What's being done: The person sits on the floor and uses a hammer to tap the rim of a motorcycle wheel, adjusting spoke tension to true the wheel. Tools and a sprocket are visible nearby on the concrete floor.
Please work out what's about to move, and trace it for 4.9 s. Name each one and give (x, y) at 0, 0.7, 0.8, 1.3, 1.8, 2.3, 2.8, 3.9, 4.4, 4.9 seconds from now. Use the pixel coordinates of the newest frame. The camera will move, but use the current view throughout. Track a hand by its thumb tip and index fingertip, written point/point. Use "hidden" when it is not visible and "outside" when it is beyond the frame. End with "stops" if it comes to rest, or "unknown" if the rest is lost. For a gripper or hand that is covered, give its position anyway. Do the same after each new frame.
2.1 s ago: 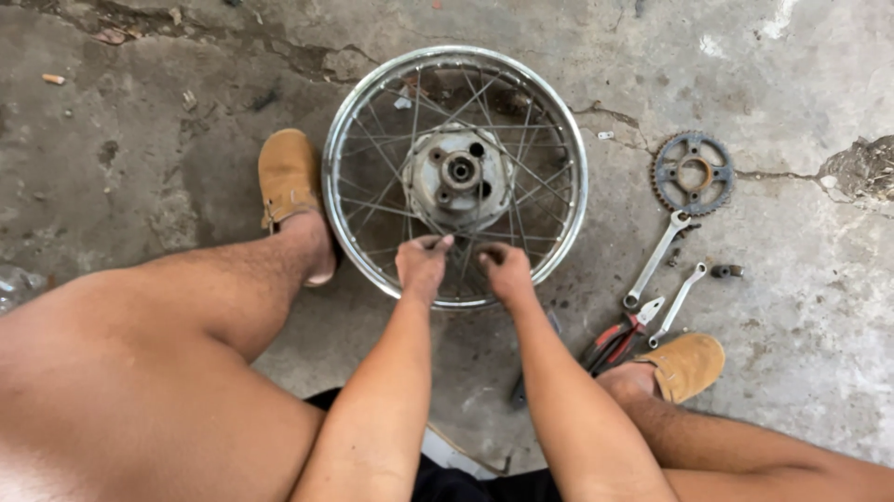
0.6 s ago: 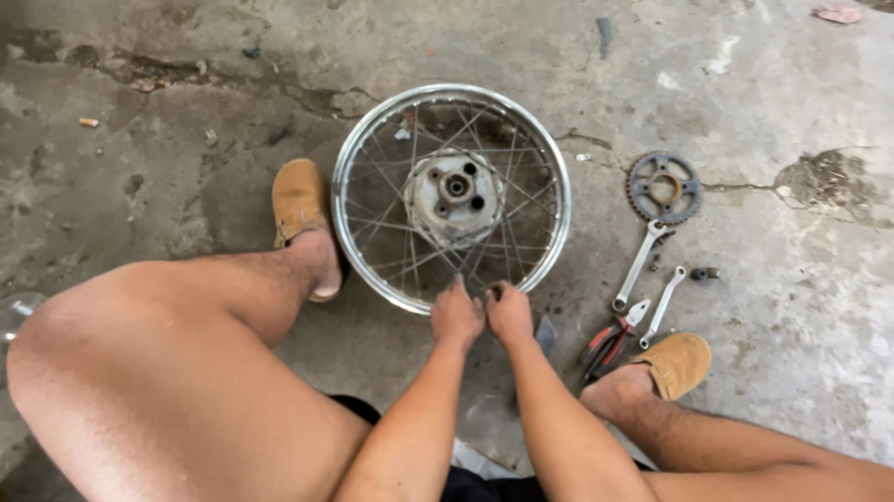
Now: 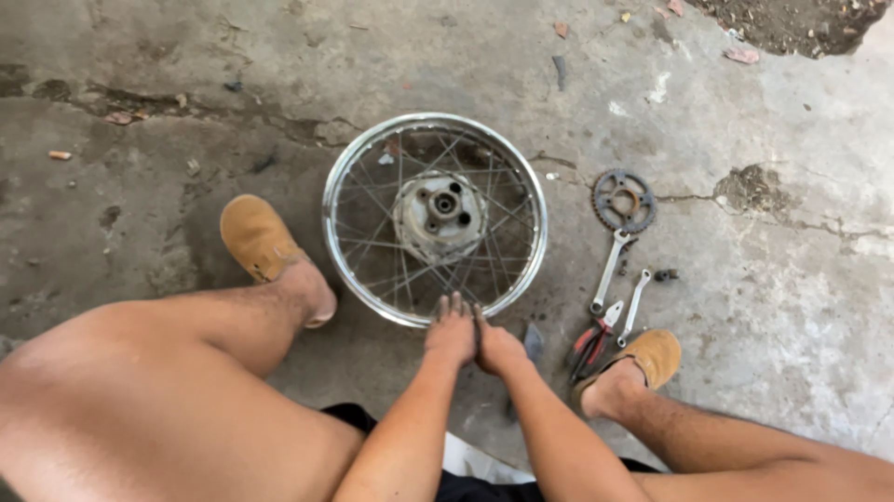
chrome spoked motorcycle wheel: (436, 220) (416, 232) (419, 232) (423, 227) (425, 222) (430, 225) (429, 224) (425, 224) (411, 225) (418, 226)
left hand: (461, 331)/(462, 304) (471, 342)/(472, 340) (464, 344)/(461, 343) (458, 346)/(451, 342) (457, 360)/(449, 316) (455, 364)/(456, 318) (451, 360)/(454, 317) (454, 325)/(454, 320) (455, 334)/(446, 320) (453, 326)/(449, 323)
right hand: (477, 348)/(478, 308) (480, 349)/(488, 307) (476, 348)/(483, 311) (467, 348)/(469, 321) (476, 355)/(472, 313) (471, 354)/(474, 311) (468, 352)/(472, 310) (456, 331)/(459, 312) (482, 319)/(482, 299) (468, 334)/(467, 319)

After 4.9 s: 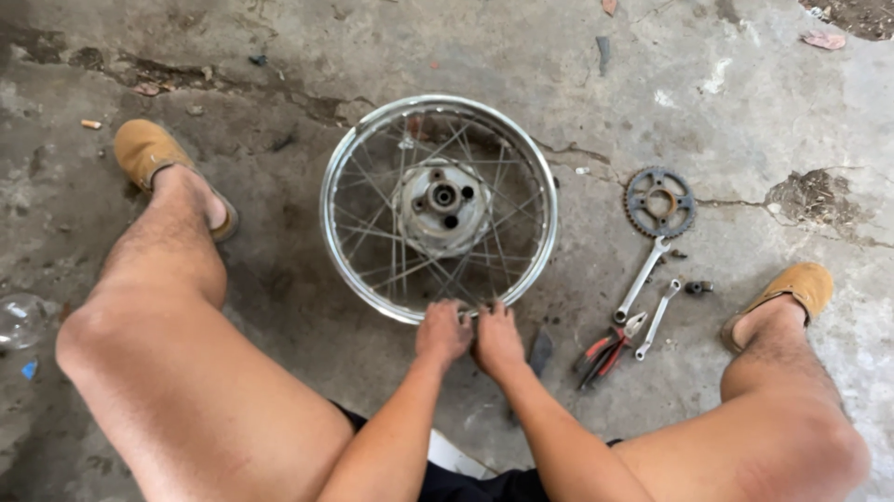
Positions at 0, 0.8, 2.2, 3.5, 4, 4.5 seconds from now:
chrome spoked motorcycle wheel: (439, 211) (437, 226) (476, 250) (494, 241) stops
left hand: (466, 316)/(463, 313) (486, 303)/(470, 290) (446, 320)/(447, 306) (491, 317)/(498, 304) (442, 306)/(430, 276) (443, 309)/(425, 283)
right hand: (482, 326)/(482, 311) (518, 275)/(525, 244) (507, 321)/(508, 310) (523, 321)/(534, 305) (502, 338)/(515, 319) (536, 333)/(534, 311)

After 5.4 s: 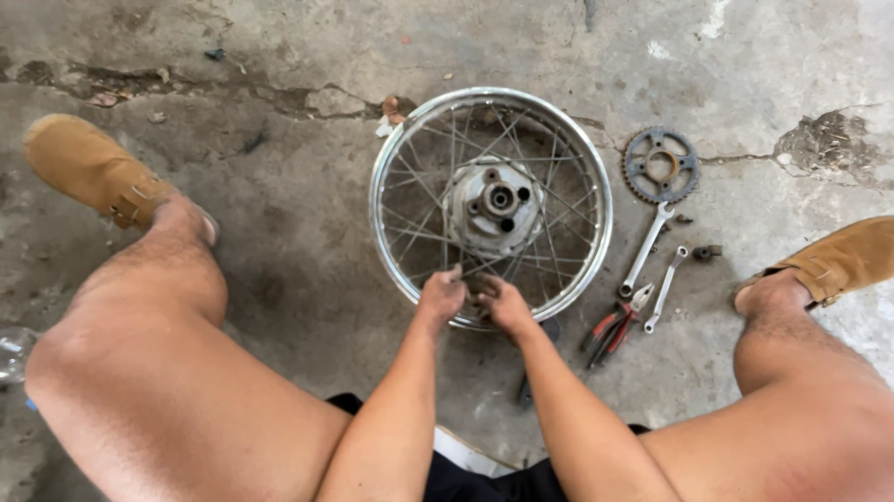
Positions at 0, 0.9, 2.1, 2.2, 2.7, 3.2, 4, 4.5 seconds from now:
left hand: (460, 289)/(464, 277) (459, 276)/(461, 274) (468, 289)/(470, 283) (466, 291)/(468, 278) (475, 283)/(477, 275) (485, 281)/(488, 273) (488, 276)/(487, 276) (472, 273)/(471, 275)
right hand: (470, 302)/(473, 282) (463, 294)/(464, 288) (520, 258)/(522, 260) (523, 259)/(524, 259) (529, 253)/(529, 253) (511, 265)/(517, 253) (521, 281)/(526, 283) (517, 280)/(522, 280)

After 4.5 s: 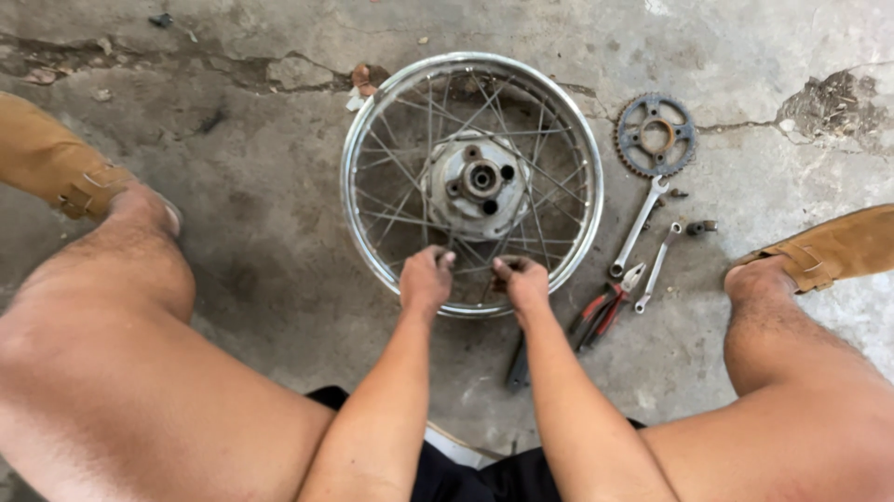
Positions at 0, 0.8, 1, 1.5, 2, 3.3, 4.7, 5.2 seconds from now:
thin metal spoke: (472, 269) (467, 265) (469, 263) (469, 263) (467, 262) (465, 265) (475, 239) (472, 243)
left hand: (448, 257)/(448, 258) (437, 240)/(437, 237) (447, 243)/(440, 238) (442, 248)/(444, 243) (435, 242)/(429, 241) (419, 242)/(417, 246) (461, 248)/(462, 244) (455, 258)/(454, 247)
right hand: (495, 260)/(501, 261) (503, 251)/(507, 254) (504, 251)/(506, 254) (504, 250)/(507, 252) (504, 250)/(507, 252) (509, 249)/(511, 252) (505, 235)/(509, 241) (500, 236)/(500, 236)

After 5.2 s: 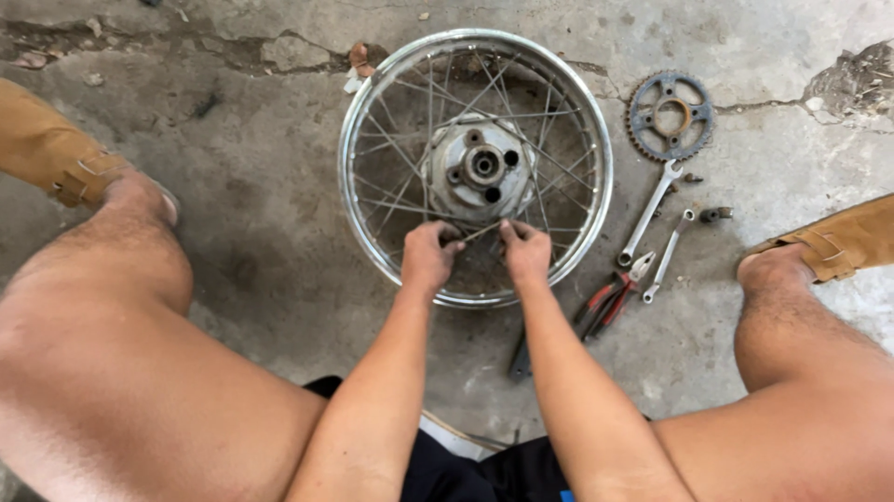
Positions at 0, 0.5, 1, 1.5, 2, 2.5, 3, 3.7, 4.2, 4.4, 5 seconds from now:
thin metal spoke: (478, 233) (479, 245) (493, 245) (495, 245) (474, 247) (465, 251) (466, 252) (475, 245) (433, 255) (402, 261) (475, 260)
thin metal spoke: hidden hidden hidden hidden hidden hidden hidden (444, 297) (426, 296) (392, 302) (403, 288)
left hand: (460, 247)/(459, 236) (460, 252)/(463, 237) (477, 240)/(467, 245) (474, 244)/(473, 249) (445, 248)/(434, 263) (436, 307)/(430, 313) (402, 314)/(400, 318) (425, 321)/(415, 315) (415, 325)/(407, 319) (397, 301)/(387, 285) (392, 295)/(394, 289)
right hand: (505, 226)/(506, 226) (506, 232)/(506, 232) (519, 235)/(519, 237) (518, 233)/(518, 235) (503, 227)/(515, 218) (513, 236)/(506, 226) (507, 240)/(510, 234) (523, 226)/(528, 225) (483, 249)/(489, 243) (458, 268)/(455, 260) (496, 263)/(500, 258)

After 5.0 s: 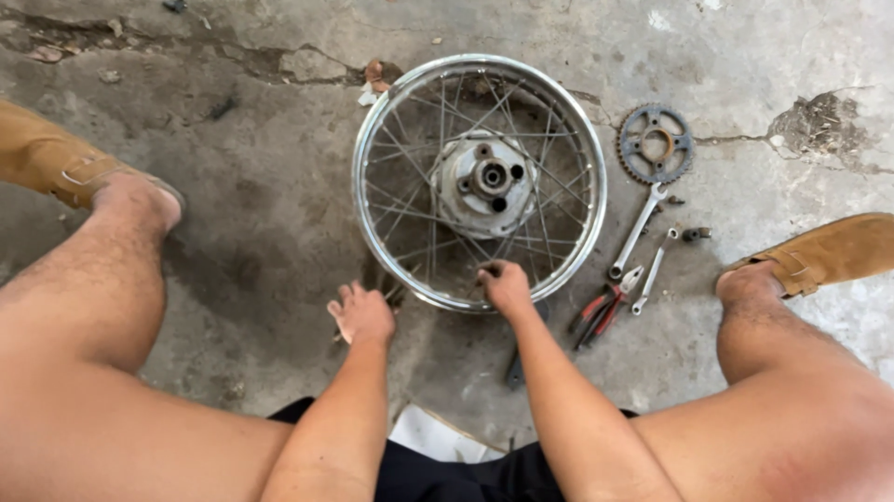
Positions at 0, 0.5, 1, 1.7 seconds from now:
thin metal spoke: (454, 272) hidden hidden (637, 317)
thin metal spoke: (381, 300) (364, 280) (376, 238) (471, 271)
left hand: (370, 307)/(371, 300) (367, 299)/(365, 308) (393, 235)/(388, 243) (470, 280)/(463, 279)
right hand: (476, 275)/(479, 270) (408, 285)/(411, 293) (406, 278)/(411, 287) (600, 328)/(599, 340)

